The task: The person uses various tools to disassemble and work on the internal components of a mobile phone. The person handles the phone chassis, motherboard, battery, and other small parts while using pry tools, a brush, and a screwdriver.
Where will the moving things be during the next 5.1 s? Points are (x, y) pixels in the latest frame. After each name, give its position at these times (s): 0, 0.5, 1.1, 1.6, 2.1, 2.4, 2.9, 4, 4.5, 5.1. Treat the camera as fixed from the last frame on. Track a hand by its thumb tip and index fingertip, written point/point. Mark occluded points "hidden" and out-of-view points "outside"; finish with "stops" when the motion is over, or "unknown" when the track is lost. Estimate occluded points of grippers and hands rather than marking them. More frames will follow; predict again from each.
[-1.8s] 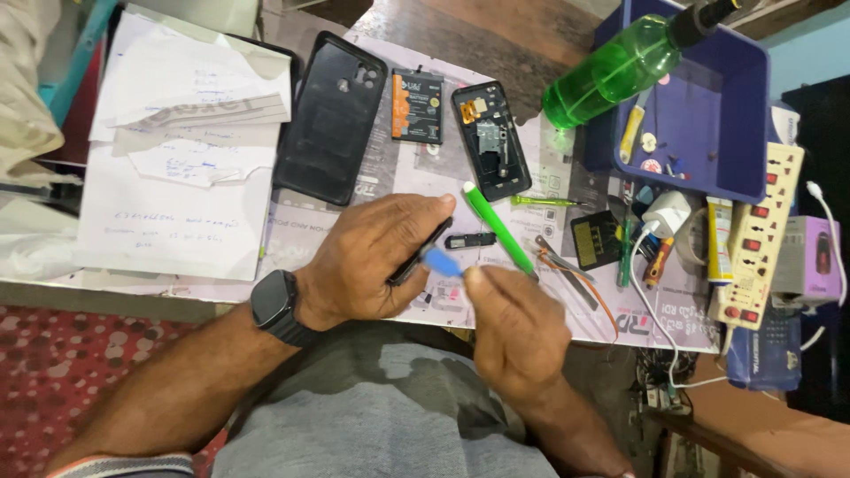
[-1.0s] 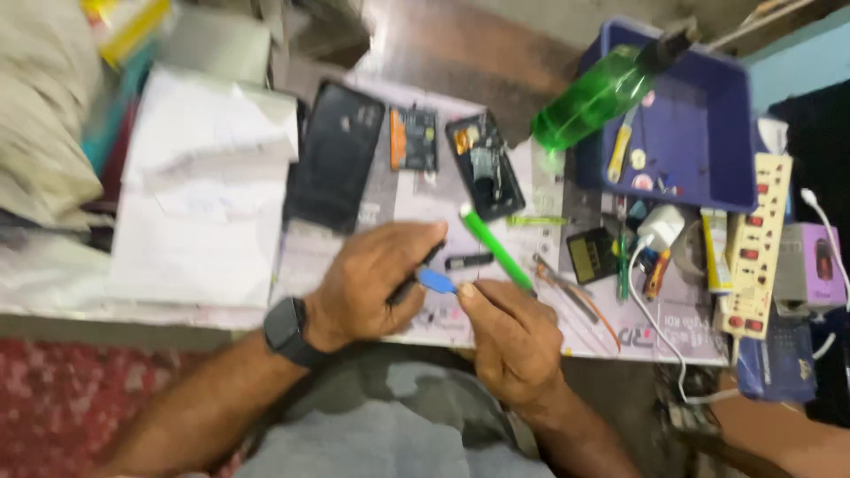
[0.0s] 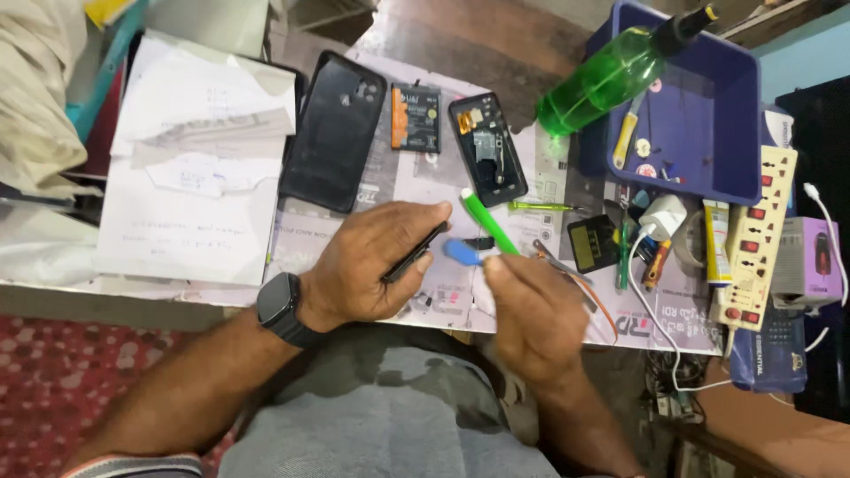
thin black phone part: (414, 254) (417, 251) (418, 257) (418, 257) (419, 255) (418, 257) (416, 253) (419, 266) (421, 270) (425, 274)
blue toothbrush: (477, 259) (448, 270) (455, 273) (458, 275) (446, 280) (469, 265) (448, 272) (520, 263) (497, 279) (491, 273)
right hand: (495, 282)/(489, 268) (471, 288)/(467, 270) (473, 292)/(464, 276) (478, 288)/(472, 270) (472, 294)/(468, 274) (479, 286)/(477, 268) (468, 291)/(463, 274) (526, 281)/(536, 264) (505, 297)/(512, 282) (498, 295)/(504, 279)

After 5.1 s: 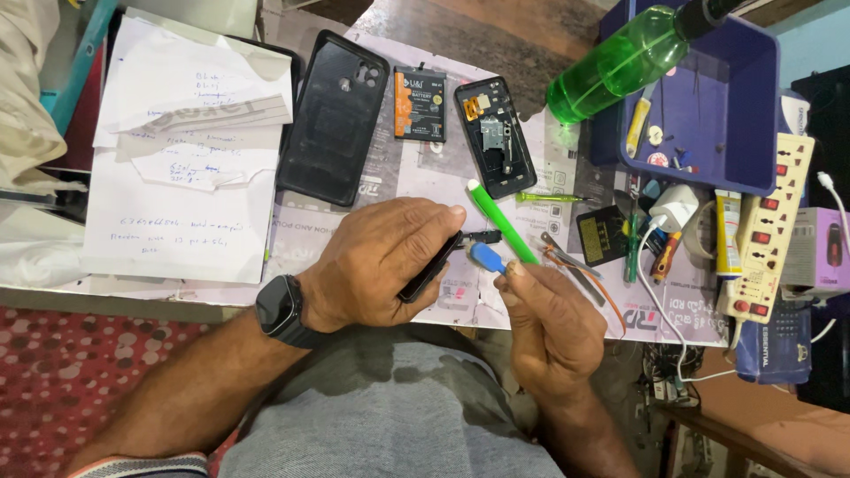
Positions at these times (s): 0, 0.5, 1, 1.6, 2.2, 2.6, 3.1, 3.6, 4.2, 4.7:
thin black phone part: (430, 268) (432, 267) (436, 265) (414, 253) (419, 255) (418, 254) (408, 265) (401, 265) (408, 276) (413, 278)
blue toothbrush: (499, 267) (477, 280) (468, 289) (499, 271) (466, 274) stops
green utility knife: (502, 223) (502, 223) (502, 223) (502, 223) (512, 214) (521, 221) (558, 344) (531, 349) (538, 371) (518, 378)
left hand: (444, 256)/(462, 207) (449, 264)/(463, 209) (437, 263)/(465, 208) (427, 244)/(445, 195) (432, 241)/(452, 194) (432, 243)/(447, 198) (430, 259)/(434, 207) (433, 265)/(413, 208) (456, 262)/(412, 221) (455, 262)/(415, 224)
right hand: (504, 288)/(512, 272) (489, 293)/(490, 275) (493, 292)/(488, 274) (496, 287)/(499, 262) (520, 244)/(532, 224) (534, 248)/(531, 214) (528, 347)/(539, 323) (525, 355)/(498, 301) (496, 351)/(502, 320) (472, 342)/(474, 312)

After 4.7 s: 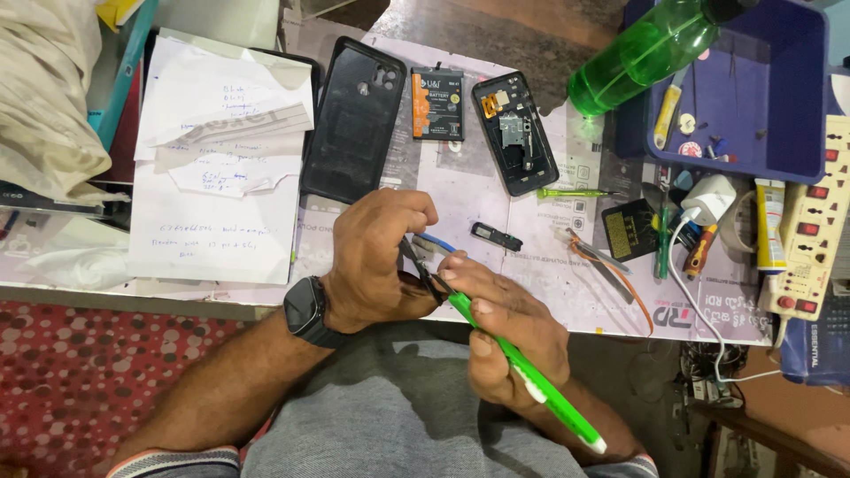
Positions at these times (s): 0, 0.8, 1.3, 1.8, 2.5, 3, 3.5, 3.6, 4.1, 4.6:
green utility knife: (523, 369) (517, 372) (515, 378) (515, 383) (510, 389) (502, 390) (499, 383) stops
right hand: (481, 334)/(482, 304) (475, 334)/(482, 308) (469, 334)/(478, 309) (468, 320)/(477, 306) (468, 336)/(478, 310) (467, 344)/(480, 320) (465, 329)/(474, 310) (464, 329)/(473, 311) (469, 338)/(482, 315) (471, 334)/(480, 314)

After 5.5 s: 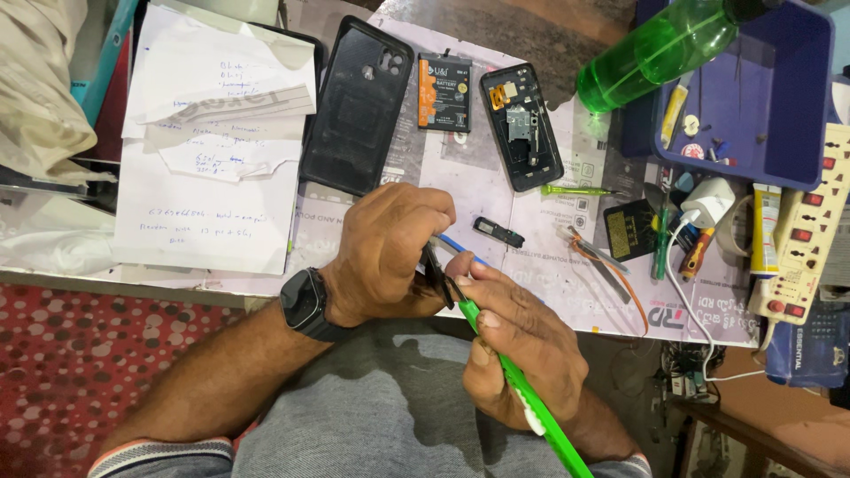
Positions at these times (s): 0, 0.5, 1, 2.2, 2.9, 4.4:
green utility knife: (523, 388) (522, 385) (519, 387) (513, 386) (514, 389) (550, 243)
left hand: (476, 255)/(445, 218) (474, 254)/(444, 219) (474, 251)/(445, 216) (472, 249)/(446, 213) (474, 251)/(445, 219) (473, 245)/(454, 194)
right hand: (479, 334)/(490, 313) (478, 332)/(490, 309) (475, 332)/(491, 309) (475, 327)/(485, 307) (473, 332)/(487, 313) (541, 271)/(575, 274)

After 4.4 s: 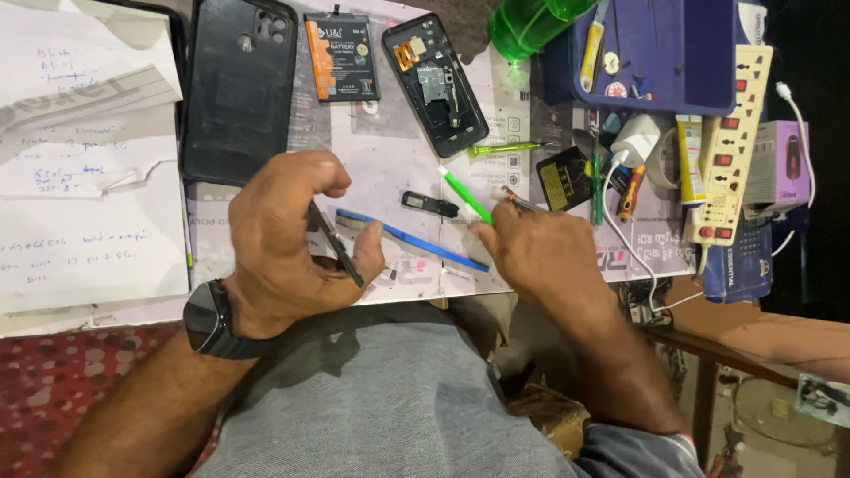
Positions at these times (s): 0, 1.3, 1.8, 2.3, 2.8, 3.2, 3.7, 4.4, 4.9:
thin black phone part: (336, 244) (320, 253) (322, 258) (322, 253) (331, 251) (325, 252) stops
blue toothbrush: (414, 242) (408, 241) (406, 249) (410, 238) (414, 246) (407, 237) (438, 229) (408, 235) (430, 226)
green utility knife: (473, 202) (385, 214) stops
left hand: (379, 221)/(331, 167) (339, 245)/(320, 145) (345, 251)/(337, 150) (341, 249)/(341, 150) (350, 248)/(348, 146) (353, 253)/(346, 151) (346, 247)/(346, 147) stops
right hand: (471, 232)/(506, 230) (435, 243)/(397, 241) (439, 242)/(398, 238) (440, 236)/(405, 235) (435, 248)/(400, 244) (437, 249)/(399, 239) (453, 235)/(427, 231) (432, 248)/(398, 243) (454, 236)/(425, 232)

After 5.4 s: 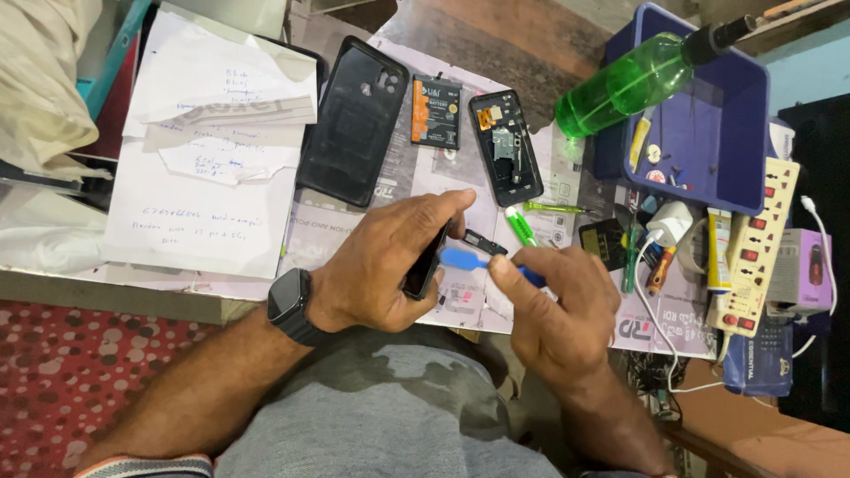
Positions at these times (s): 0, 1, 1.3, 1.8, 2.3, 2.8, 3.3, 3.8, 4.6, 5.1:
blue toothbrush: (489, 264) (480, 278) (481, 279) (506, 270) (485, 266) (493, 274) (509, 264) (529, 269) (491, 282) (489, 282)
right hand: (512, 278)/(487, 264) (506, 283)/(488, 270) (510, 280)/(490, 265) (526, 280)/(514, 266) (522, 279)/(497, 267) (514, 280)/(492, 268) (524, 271)/(518, 259) (533, 275)/(537, 263) (525, 295)/(499, 279) (517, 295)/(496, 277)

